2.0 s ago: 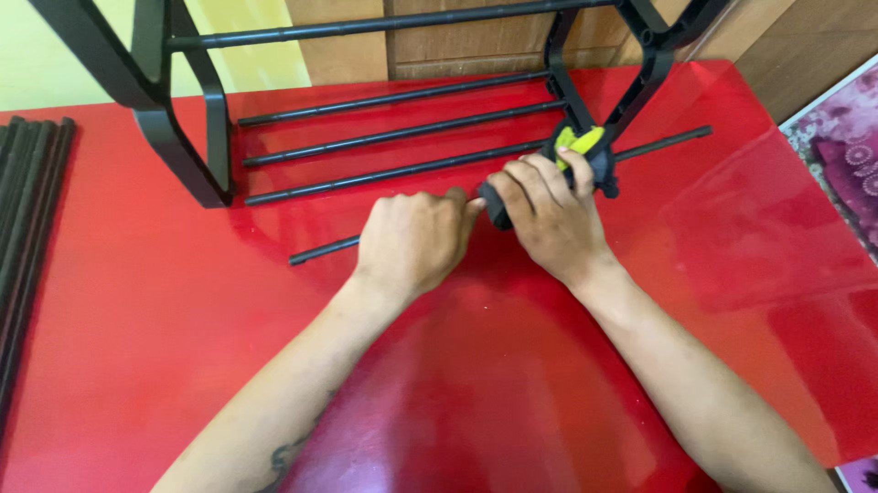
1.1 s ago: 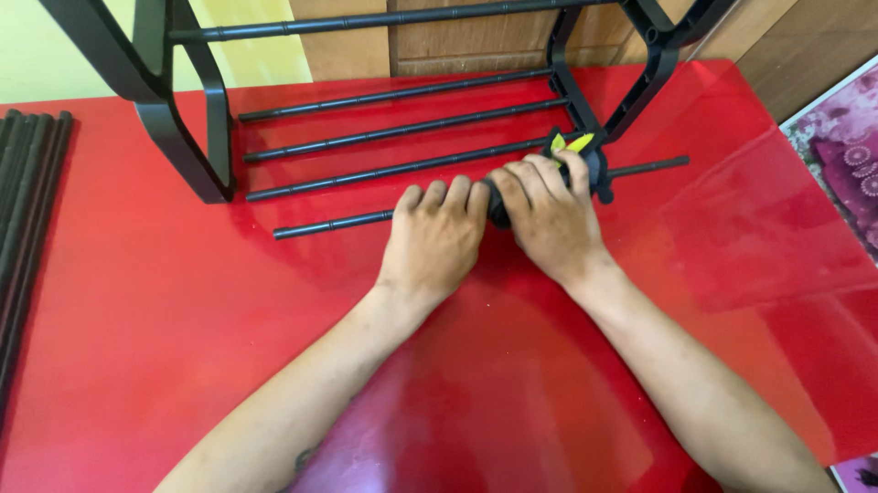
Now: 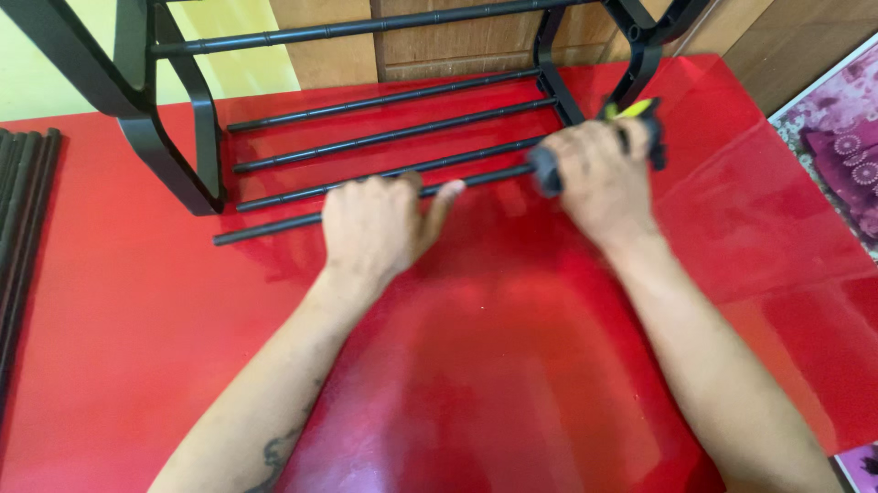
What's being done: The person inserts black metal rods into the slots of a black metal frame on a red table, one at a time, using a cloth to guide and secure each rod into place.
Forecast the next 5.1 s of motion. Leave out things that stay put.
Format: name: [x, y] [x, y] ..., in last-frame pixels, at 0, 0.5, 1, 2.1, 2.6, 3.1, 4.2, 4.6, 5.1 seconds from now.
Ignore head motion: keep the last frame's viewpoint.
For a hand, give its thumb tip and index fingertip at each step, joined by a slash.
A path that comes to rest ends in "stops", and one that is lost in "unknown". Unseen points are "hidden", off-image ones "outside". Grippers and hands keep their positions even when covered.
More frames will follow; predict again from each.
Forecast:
black metal rod: [431, 192] [452, 203] [428, 192] [633, 135] [668, 126] [634, 146] [553, 199] [537, 209] [564, 184]
gray and yellow cloth: [599, 151] [569, 173] [631, 149] [609, 160] [616, 161] [642, 151] [566, 193] [552, 201] [611, 113]
left hand: [459, 190]/[404, 209] [478, 202]/[424, 223] [448, 190]/[388, 221] [516, 233]/[502, 205] [503, 212]/[495, 207] [488, 207]/[485, 216] [487, 232]/[482, 174] [480, 216]/[468, 142] [561, 225]/[545, 135]
right hand: [567, 159]/[553, 142] [532, 187]/[523, 165] [597, 165]/[587, 138] [662, 96]/[630, 112] [672, 112]/[643, 125] [718, 86]/[679, 103] [612, 123]/[590, 128] [595, 133]/[572, 138] [627, 110]/[594, 119]

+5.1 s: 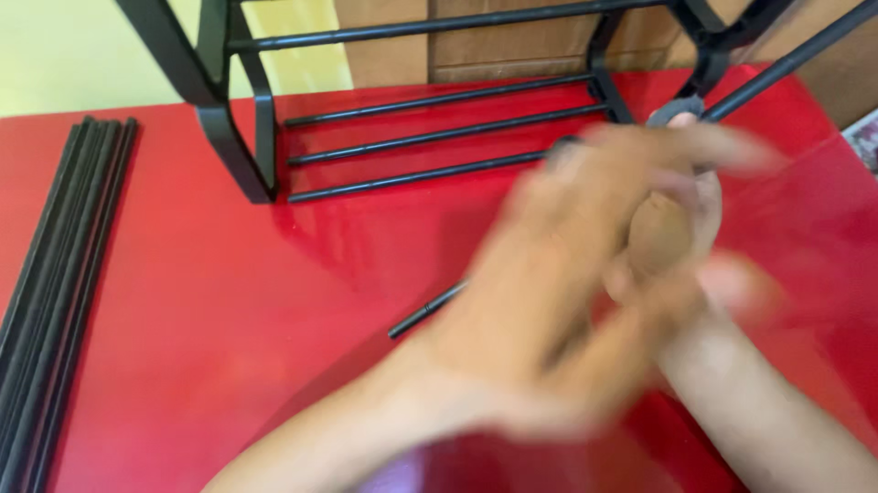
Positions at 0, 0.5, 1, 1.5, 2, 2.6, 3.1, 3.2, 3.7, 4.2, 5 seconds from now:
black metal rod: [610, 192] [625, 162] [351, 175] [264, 172] [263, 186] [289, 204] [314, 212] [314, 214] [224, 191] [247, 213] [233, 222]
gray and yellow cloth: [665, 120] [677, 136] [412, 131] [373, 116] [378, 147] [356, 193] [373, 179] [360, 197] [378, 149] [337, 186] [340, 180]
left hand: [618, 232]/[610, 139] [529, 213]/[535, 187] [352, 207]/[316, 167] [233, 206]/[196, 211] [252, 204]/[222, 200] [294, 215]/[265, 212] [313, 231]/[292, 223] [318, 231]/[304, 223] [238, 212]/[178, 217] [264, 199]/[235, 207] [249, 215]/[228, 226]
right hand: [684, 118]/[646, 126] [776, 64]/[724, 83] [437, 76]/[391, 91] [413, 67]/[391, 79] [401, 85]/[387, 89] [356, 133]/[348, 155] [377, 128]/[373, 144] [360, 149]/[352, 169] [396, 87]/[381, 97] [330, 113]/[313, 127] [360, 126]/[340, 144]

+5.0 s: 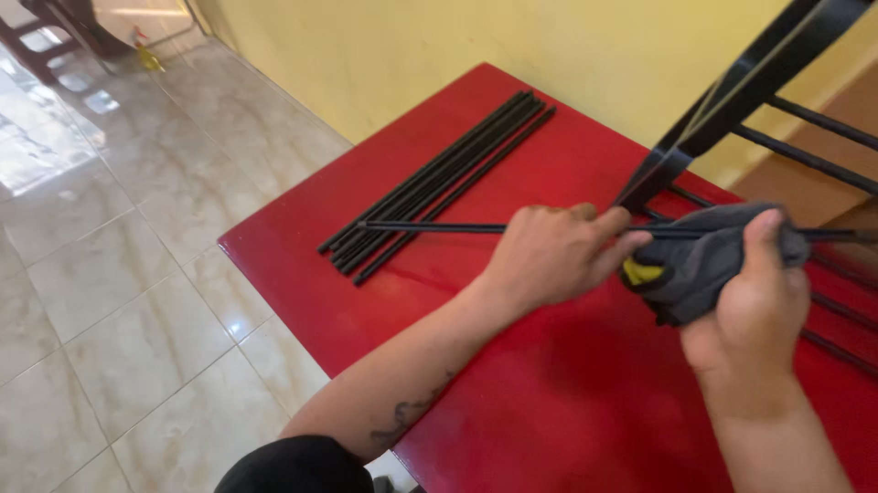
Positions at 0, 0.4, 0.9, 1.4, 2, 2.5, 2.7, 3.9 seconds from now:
black metal rod: [604, 231] [576, 215] [556, 249] [551, 254] [465, 212] [469, 203] [471, 198] [475, 213]
gray and yellow cloth: [707, 260] [849, 284] [773, 286] [717, 255] [596, 200] [625, 197] [634, 195] [657, 217]
left hand: [649, 243]/[611, 236] [619, 226]/[546, 227] [627, 226]/[591, 238] [632, 242]/[608, 241] [559, 195]/[508, 207] [572, 199]/[511, 207] [568, 180]/[504, 205] [568, 213]/[531, 214]
right hand: [781, 237]/[736, 235] outside [823, 291]/[840, 230] [682, 265]/[707, 222] [564, 194]/[574, 168] [588, 202]/[606, 178] [606, 192]/[613, 170] [649, 200]/[655, 183]

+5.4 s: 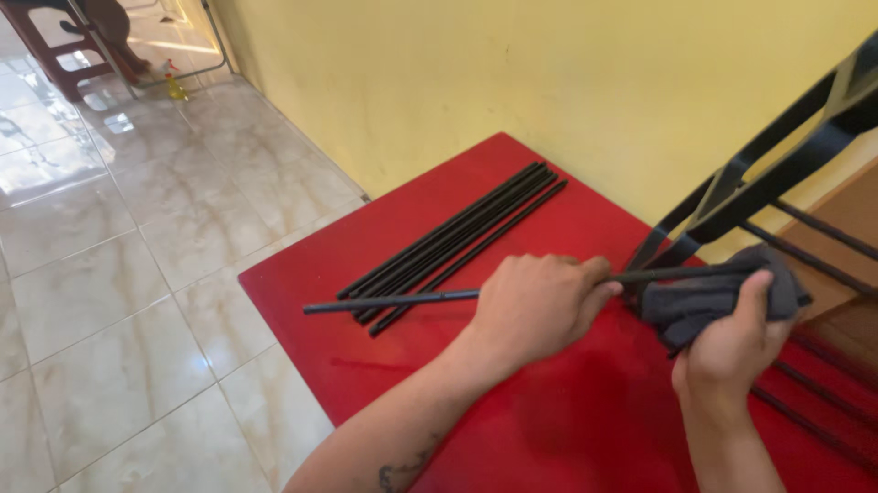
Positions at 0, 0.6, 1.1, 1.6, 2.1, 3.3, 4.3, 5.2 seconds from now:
black metal rod: [556, 286] [626, 268] [618, 286] [613, 287] [612, 338] [632, 271] [633, 326] outside
gray and yellow cloth: [713, 299] [747, 287] [711, 307] [770, 300] hidden [718, 299] [705, 323] outside
left hand: [617, 288]/[595, 283] [629, 287]/[673, 253] [623, 289]/[669, 263] [650, 300]/[635, 284] [676, 327]/[672, 347] [620, 288]/[673, 253] [640, 325]/[646, 334] outside
right hand: [779, 275]/[747, 258] [841, 274]/[794, 271] [768, 266]/[738, 259] [816, 294]/[786, 289] [803, 306]/[770, 300] [800, 274]/[735, 243] [805, 287]/[761, 290] unknown

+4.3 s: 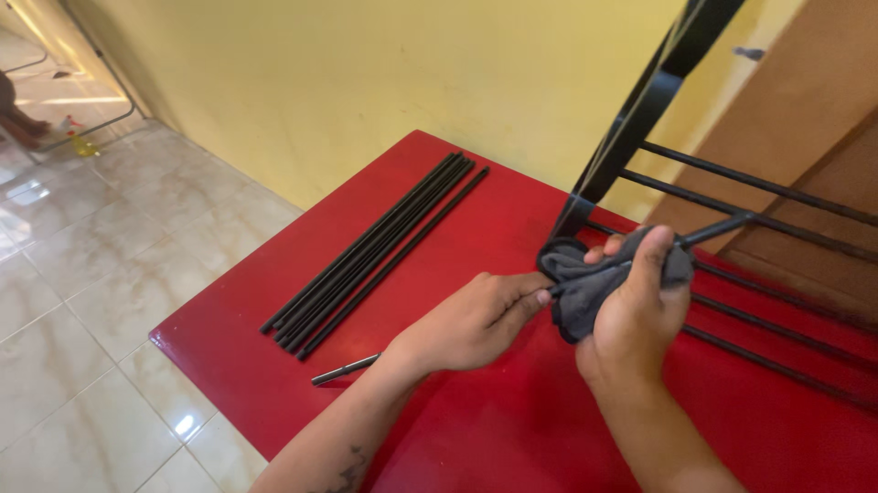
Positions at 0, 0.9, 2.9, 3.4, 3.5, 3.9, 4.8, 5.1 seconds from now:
black metal rod: [542, 296] outside [650, 273] [620, 264] [638, 269] [675, 257] [686, 249] [658, 251]
gray and yellow cloth: [604, 281] outside [813, 254] hidden hidden hidden outside outside
left hand: [544, 294]/[554, 301] outside/[805, 365] [732, 289]/[721, 280] [716, 291]/[700, 291] [729, 297]/[713, 290] [745, 267]/[746, 256] [771, 269]/[803, 241] [766, 262]/[797, 239]
right hand: [674, 232]/[644, 241] outside outside unknown

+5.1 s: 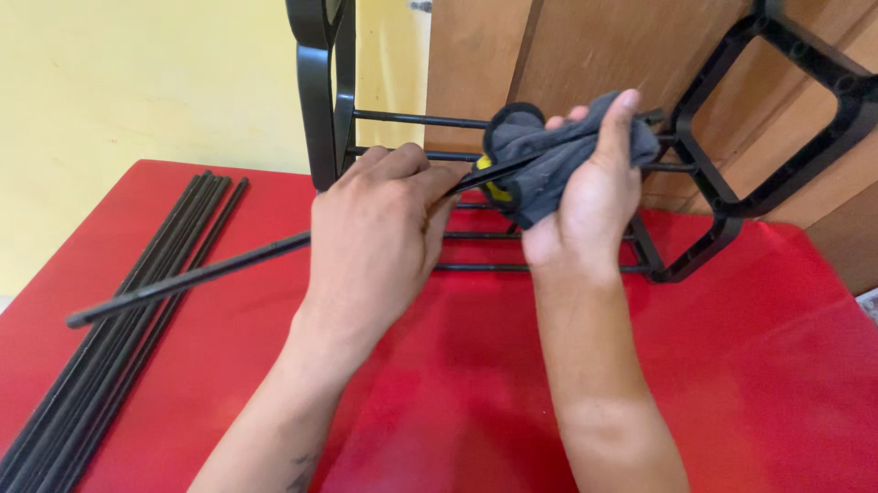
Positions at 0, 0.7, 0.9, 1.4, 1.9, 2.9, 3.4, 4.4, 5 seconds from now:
black metal rod: [384, 212] [440, 205] [429, 214] [403, 222] [439, 251] [453, 244] [447, 252] [426, 265] [447, 251]
gray and yellow cloth: [560, 162] [548, 161] [598, 145] [542, 154] [632, 194] [712, 192] [692, 195] [586, 226] [615, 214]
left hand: [449, 192]/[460, 166] [477, 198]/[484, 174] [464, 201]/[454, 213] [464, 196]/[471, 192] [509, 230]/[499, 223] [514, 236]/[525, 199] [514, 237]/[515, 213] [508, 235]/[489, 227] [497, 246]/[515, 210]
right hand: [642, 103]/[600, 111] [639, 98]/[595, 109] [702, 74]/[653, 89] [544, 147]/[554, 108] [615, 188]/[638, 157] [687, 171]/[715, 154] [671, 177]/[699, 155] [579, 208]/[593, 189] [595, 200]/[613, 183]

